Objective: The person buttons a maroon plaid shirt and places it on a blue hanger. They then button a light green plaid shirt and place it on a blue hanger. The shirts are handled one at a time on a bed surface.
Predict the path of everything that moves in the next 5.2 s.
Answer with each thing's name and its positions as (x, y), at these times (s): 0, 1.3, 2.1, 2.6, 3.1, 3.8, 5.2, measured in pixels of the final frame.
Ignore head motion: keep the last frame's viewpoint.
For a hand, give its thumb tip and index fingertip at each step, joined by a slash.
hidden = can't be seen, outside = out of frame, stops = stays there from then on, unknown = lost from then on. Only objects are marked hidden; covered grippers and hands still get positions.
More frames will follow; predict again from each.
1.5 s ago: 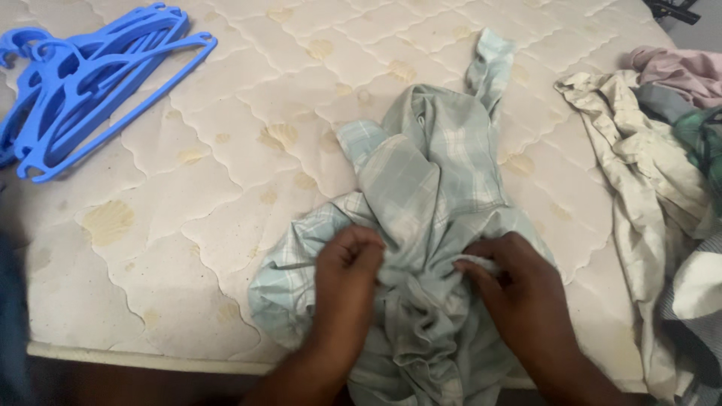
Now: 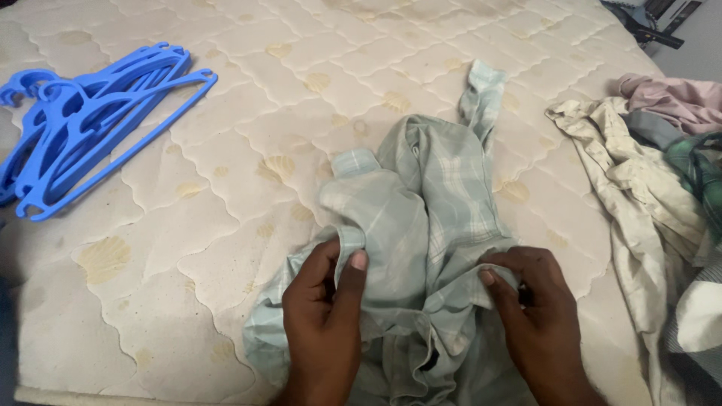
left hand: (362, 260)/(360, 233) (380, 310)/(377, 310) (395, 282)/(390, 285) (390, 289)/(381, 288) (400, 288)/(398, 287) (409, 293)/(415, 295) (420, 318)/(415, 308)
right hand: (488, 274)/(488, 261) (460, 296)/(455, 276) (429, 314)/(443, 295) (432, 313)/(438, 302) (423, 317)/(420, 311) (433, 306)/(423, 298) (431, 318)/(417, 277)

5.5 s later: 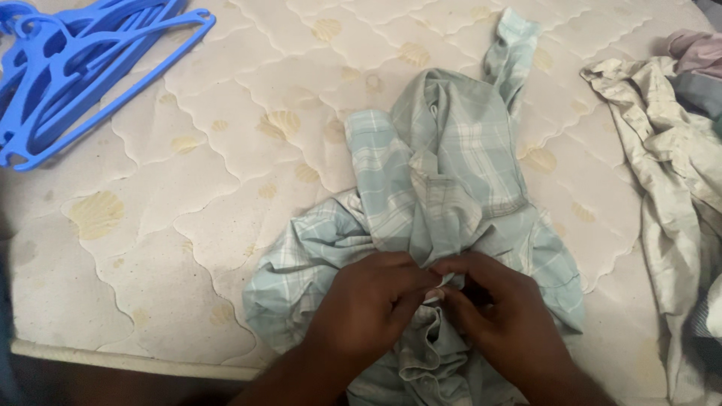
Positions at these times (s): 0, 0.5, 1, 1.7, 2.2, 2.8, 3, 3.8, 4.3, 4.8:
light green plaid shirt: (429, 231) (428, 231) (427, 231) (429, 231) (425, 232) (422, 256) (426, 249) (386, 138) hidden hidden
left hand: (427, 293)/(436, 282) (428, 291)/(438, 279) (430, 286)/(434, 272) (423, 292)/(426, 275) (432, 299)/(442, 287) outside (417, 396)/(408, 386) (177, 104)/(214, 49) unknown
right hand: (442, 293)/(439, 269) (447, 288)/(447, 274) (451, 286)/(446, 276) (444, 296)/(441, 277) (484, 263)/(478, 258) (501, 285)/(498, 235) (495, 294)/(498, 244) (542, 359)/(546, 302) unknown

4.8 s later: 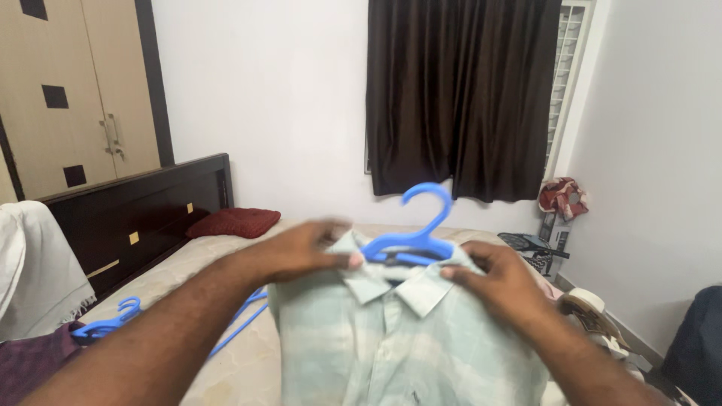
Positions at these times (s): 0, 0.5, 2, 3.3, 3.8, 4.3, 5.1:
light green plaid shirt: (400, 344) (386, 342) (366, 340) (373, 335) (310, 315) (41, 248) outside
blue plastic hanger: (415, 240) (422, 186) (410, 199) (420, 160) (345, 122) outside outside
left hand: (365, 264)/(359, 227) (336, 227)/(328, 219) (276, 284)/(280, 261) (202, 250)/(206, 240) (196, 206)/(215, 215) outside outside
right hand: (439, 273)/(441, 268) (489, 225)/(486, 246) (491, 266)/(494, 262) (539, 225)/(528, 225) (468, 189)/(463, 189) (231, 101)/(232, 87) outside

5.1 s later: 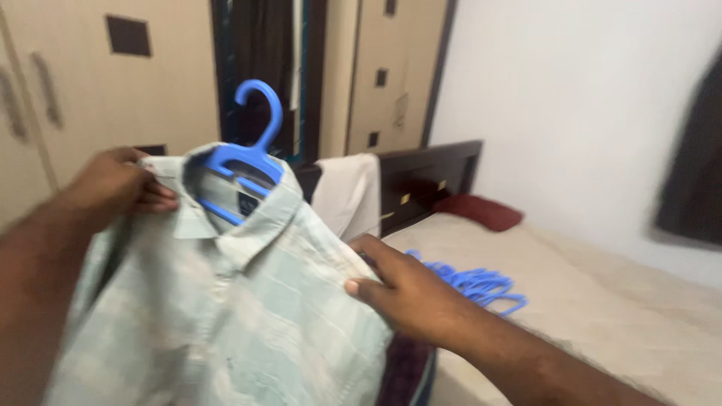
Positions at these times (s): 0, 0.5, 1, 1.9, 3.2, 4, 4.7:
light green plaid shirt: (220, 310) (140, 370) (64, 368) (276, 319) (359, 304) hidden hidden
blue plastic hanger: (246, 157) (186, 284) (38, 318) (343, 259) (391, 258) hidden hidden
left hand: (145, 173)/(155, 171) (109, 248)/(105, 282) (104, 219)/(84, 245) (343, 309)/(329, 290) (472, 244)/(504, 244) (704, 367)/outside outside

